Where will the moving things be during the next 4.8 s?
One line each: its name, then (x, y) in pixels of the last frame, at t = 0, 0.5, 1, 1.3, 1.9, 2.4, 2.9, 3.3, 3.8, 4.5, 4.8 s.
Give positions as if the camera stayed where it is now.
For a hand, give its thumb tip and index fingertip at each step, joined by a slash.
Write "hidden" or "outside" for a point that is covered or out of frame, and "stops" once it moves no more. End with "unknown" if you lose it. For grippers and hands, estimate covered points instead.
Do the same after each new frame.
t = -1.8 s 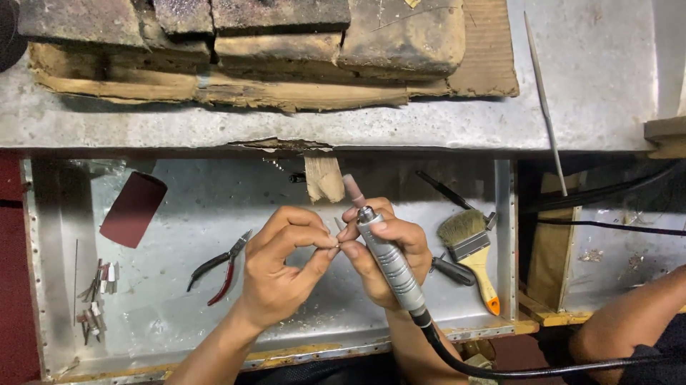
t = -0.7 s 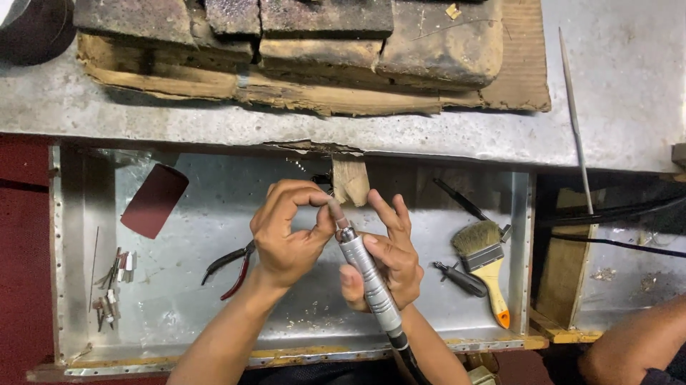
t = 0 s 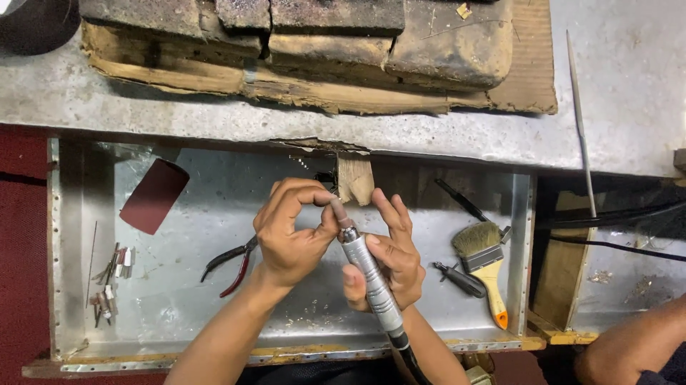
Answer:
silver rotary handpiece with sanding tip: (371, 276) (377, 275) (372, 276) (372, 275) (370, 278) (372, 276) (367, 277) (373, 273) (415, 268) (386, 273) (381, 275)
tiny metal jewelry piece: (331, 201) (337, 200) (335, 199) (336, 199) (335, 202) (337, 201) (334, 200) (338, 202) (366, 235) (343, 203) (341, 200)
left hand: (331, 197)/(329, 200) (333, 197)/(331, 201) (331, 197)/(329, 200) (331, 198)/(329, 201) (333, 198)/(331, 202) (333, 200)/(330, 203) (333, 205)/(328, 202) (335, 199)/(332, 203) (362, 234)/(362, 231) (338, 201)/(340, 203) (336, 201)/(339, 205)
right hand: (347, 266)/(368, 243) (355, 260)/(373, 238) (350, 263)/(371, 242) (350, 261)/(371, 241) (348, 266)/(370, 243) (351, 263)/(372, 243) (350, 271)/(370, 247) (351, 262)/(374, 242) (372, 237)/(401, 231) (355, 255)/(381, 231) (355, 259)/(375, 237)

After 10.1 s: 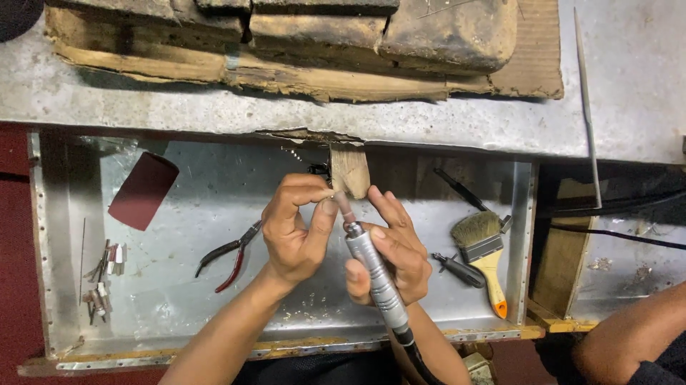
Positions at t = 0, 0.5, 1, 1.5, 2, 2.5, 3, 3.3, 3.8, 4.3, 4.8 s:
silver rotary handpiece with sanding tip: (376, 274) (384, 273) (379, 276) (395, 267) (420, 256) (404, 268) (407, 263) (413, 267) (395, 271) (416, 260) (416, 264)
tiny metal jewelry piece: (333, 195) (333, 196) (333, 198) (344, 210) (367, 237) (336, 205) (355, 236) (358, 244) (325, 205) hidden hidden
left hand: (328, 197)/(330, 194) (323, 196)/(332, 193) (326, 199)/(336, 195) (336, 213)/(342, 208) (360, 242)/(361, 238) (332, 204)/(333, 202) (348, 234)/(349, 234) (352, 247)/(350, 235) (320, 207)/(321, 202) (263, 178)/(276, 186) (323, 199)/(318, 199)
right hand: (348, 263)/(368, 236) (355, 265)/(375, 234) (352, 266)/(370, 239) (362, 262)/(388, 229) (374, 234)/(402, 217) (379, 268)/(388, 223) (366, 238)/(393, 226) (374, 245)/(401, 237) (369, 269)/(382, 229) (397, 254)/(421, 223) (393, 258)/(416, 226)

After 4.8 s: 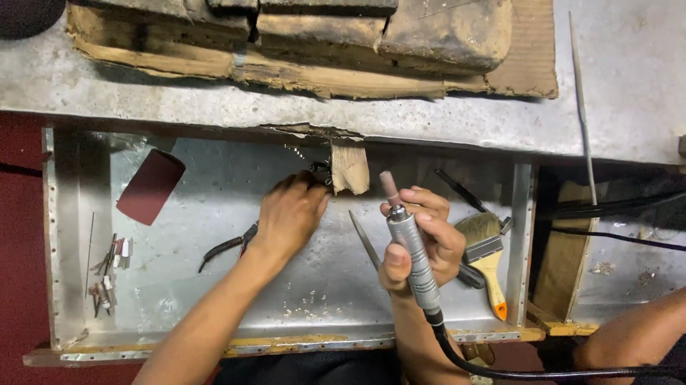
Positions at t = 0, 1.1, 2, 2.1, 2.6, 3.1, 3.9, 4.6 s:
silver rotary handpiece with sanding tip: (414, 258) (404, 269) (379, 262) (377, 262) (373, 262) (373, 262) (402, 253) (408, 254)
tiny metal jewelry piece: hidden (351, 246) (329, 189) (330, 191) (326, 189) (326, 190) (344, 221) (345, 219)
left hand: (325, 199)/(320, 199) (339, 246)/(340, 233) (329, 194)/(326, 189) (333, 196)/(330, 189) (326, 195)/(325, 189) (330, 196)/(329, 190) (338, 218)/(340, 217) (342, 224)/(340, 221)
right hand: (392, 251)/(415, 221) (360, 251)/(385, 242) (350, 254)/(372, 229) (349, 251)/(371, 228) (342, 252)/(366, 231) (342, 251)/(367, 228) (363, 234)/(388, 215) (380, 259)/(389, 219)

